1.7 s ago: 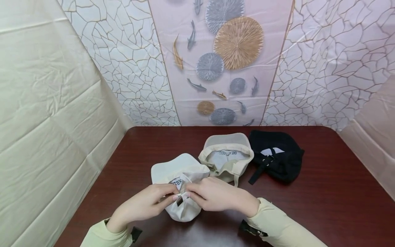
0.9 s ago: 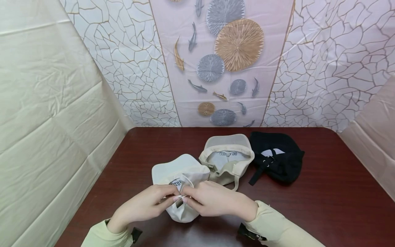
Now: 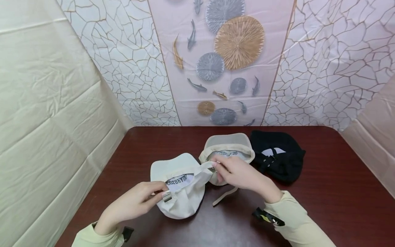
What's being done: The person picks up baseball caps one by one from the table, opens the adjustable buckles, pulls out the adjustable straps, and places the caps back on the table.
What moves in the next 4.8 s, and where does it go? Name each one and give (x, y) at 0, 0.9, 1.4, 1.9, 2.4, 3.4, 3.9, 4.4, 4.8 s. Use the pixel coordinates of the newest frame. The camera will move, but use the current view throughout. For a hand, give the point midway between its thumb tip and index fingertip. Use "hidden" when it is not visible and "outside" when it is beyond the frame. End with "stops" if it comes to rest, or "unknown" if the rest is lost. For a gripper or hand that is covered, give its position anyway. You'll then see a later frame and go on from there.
white baseball cap: (180, 184) (178, 185) (177, 184) (178, 163) (184, 152) (180, 153) stops
left hand: (171, 195) (173, 184) (178, 185) (180, 164) (186, 153) (222, 132) (269, 141) (277, 161) (276, 161)
right hand: (216, 167) (205, 191) (191, 207) (185, 188) (185, 175) (222, 141) (277, 140) (276, 159) (276, 159)

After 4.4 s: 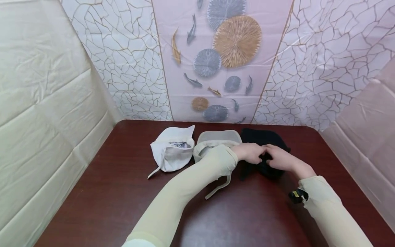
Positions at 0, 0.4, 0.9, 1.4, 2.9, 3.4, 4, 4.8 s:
black baseball cap: (266, 152) (266, 153) (266, 152) (274, 167) (266, 196) stops
left hand: (267, 157) (266, 157) (271, 150) (276, 160) (264, 205) (266, 201) (266, 200) (263, 199)
right hand: (266, 156) (266, 155) (276, 151) (282, 163) (270, 207) (269, 204) stops

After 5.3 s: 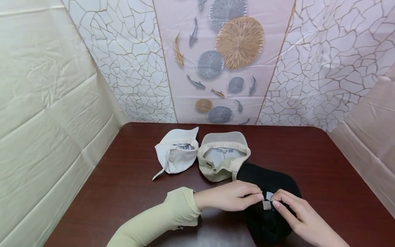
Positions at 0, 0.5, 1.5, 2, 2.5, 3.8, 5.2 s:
left hand: (263, 201) (263, 200) (263, 208) (264, 207) (264, 209) stops
right hand: (274, 204) (278, 204) (270, 206) (267, 208) (268, 213) (271, 210) (281, 219)

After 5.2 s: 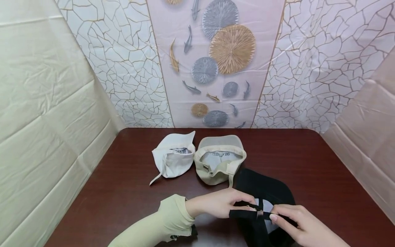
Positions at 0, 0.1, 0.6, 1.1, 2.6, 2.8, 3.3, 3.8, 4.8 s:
left hand: (257, 211) (257, 211) (256, 212) (256, 214) (257, 212) (257, 213) (257, 213) (256, 212) (244, 210)
right hand: (276, 218) (272, 217) (268, 217) (265, 219) (267, 216) (271, 215) (268, 216) (274, 216) (288, 202)

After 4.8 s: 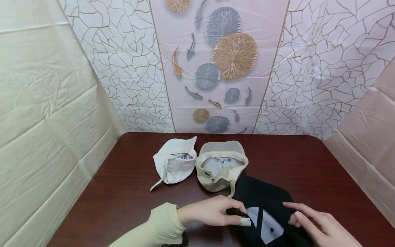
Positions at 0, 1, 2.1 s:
black baseball cap: (269, 215) (277, 212) hidden
left hand: (246, 218) (254, 236) unknown
right hand: (291, 210) (297, 239) unknown

